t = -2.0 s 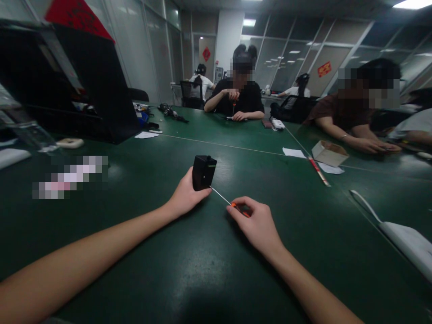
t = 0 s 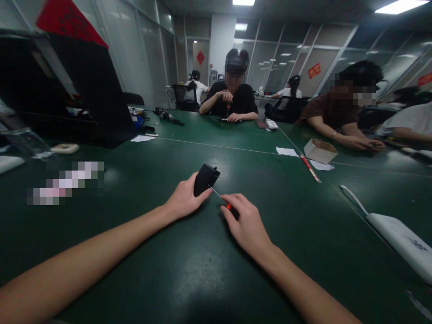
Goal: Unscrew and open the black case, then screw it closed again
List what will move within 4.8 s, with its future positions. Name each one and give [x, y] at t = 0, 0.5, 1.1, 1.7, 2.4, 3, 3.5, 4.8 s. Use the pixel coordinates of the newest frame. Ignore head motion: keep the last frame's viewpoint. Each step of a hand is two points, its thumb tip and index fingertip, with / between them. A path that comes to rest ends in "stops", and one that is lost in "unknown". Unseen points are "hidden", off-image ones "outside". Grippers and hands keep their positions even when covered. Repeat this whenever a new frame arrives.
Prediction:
black case with green circuit board: [205, 181] [213, 192] [215, 201] [216, 207] [216, 208] [217, 208] [217, 208] [217, 211]
orange and black screwdriver: [228, 205] [237, 199] [238, 198] [240, 195] [252, 180] [261, 187] [260, 188] [253, 192]
left hand: [211, 188]/[207, 177] [210, 190]/[216, 188] [220, 204]/[216, 184] [220, 210]/[221, 198] [219, 210]/[219, 198] [219, 211]/[220, 199] stops
right hand: [224, 206]/[218, 197] [221, 203]/[231, 211] [224, 205]/[232, 206] [236, 198]/[230, 193] [259, 176]/[263, 174] [271, 173]/[271, 170] [271, 174]/[272, 171] [260, 178]/[260, 177]

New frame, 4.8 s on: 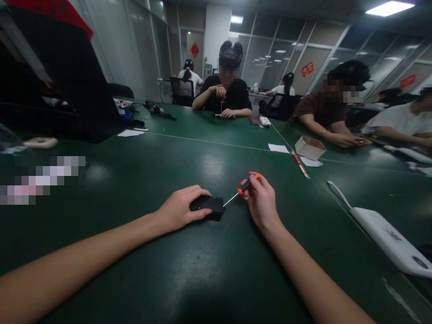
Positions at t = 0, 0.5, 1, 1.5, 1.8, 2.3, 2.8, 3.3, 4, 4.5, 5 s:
orange and black screwdriver: [243, 189] [244, 191] [235, 191] [226, 192] [235, 190] [224, 192] [224, 190] [221, 191] [221, 194] [220, 198] [230, 189]
right hand: [250, 175]/[251, 174] [250, 177]/[251, 180] [241, 181]/[243, 183] [234, 187]/[238, 185] [242, 184]/[247, 181] [229, 188]/[234, 187] [229, 188]/[231, 187] [226, 190]/[230, 190] [228, 194]/[220, 191] [224, 198]/[218, 202] [234, 193]/[232, 191]

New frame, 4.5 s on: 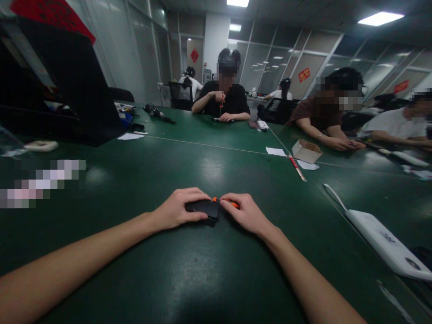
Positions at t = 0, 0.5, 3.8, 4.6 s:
black case with green circuit board: [203, 212] [199, 209] [178, 220] [217, 196]
black case lid: [203, 207] [201, 201] [184, 176] [193, 182]
orange and black screwdriver: [218, 201] [229, 192] [200, 217] [200, 217]
left hand: [208, 217]/[213, 201] [206, 209]/[209, 195] [178, 164]/[193, 174] [190, 172]/[202, 175]
right hand: [222, 201]/[217, 204] [232, 195]/[229, 194] [191, 273]/[166, 263] [223, 197]/[229, 184]

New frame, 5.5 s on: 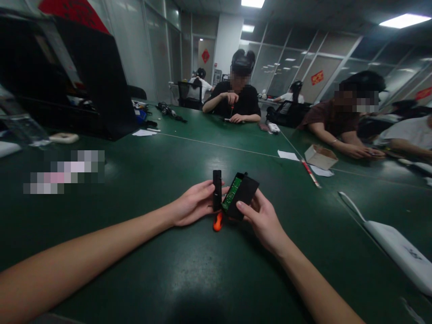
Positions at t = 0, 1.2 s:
black case lid: [217, 190] [226, 192]
left hand: [215, 187]/[225, 184] [225, 204]/[229, 184]
right hand: [237, 201]/[237, 184] [228, 207]/[237, 180]

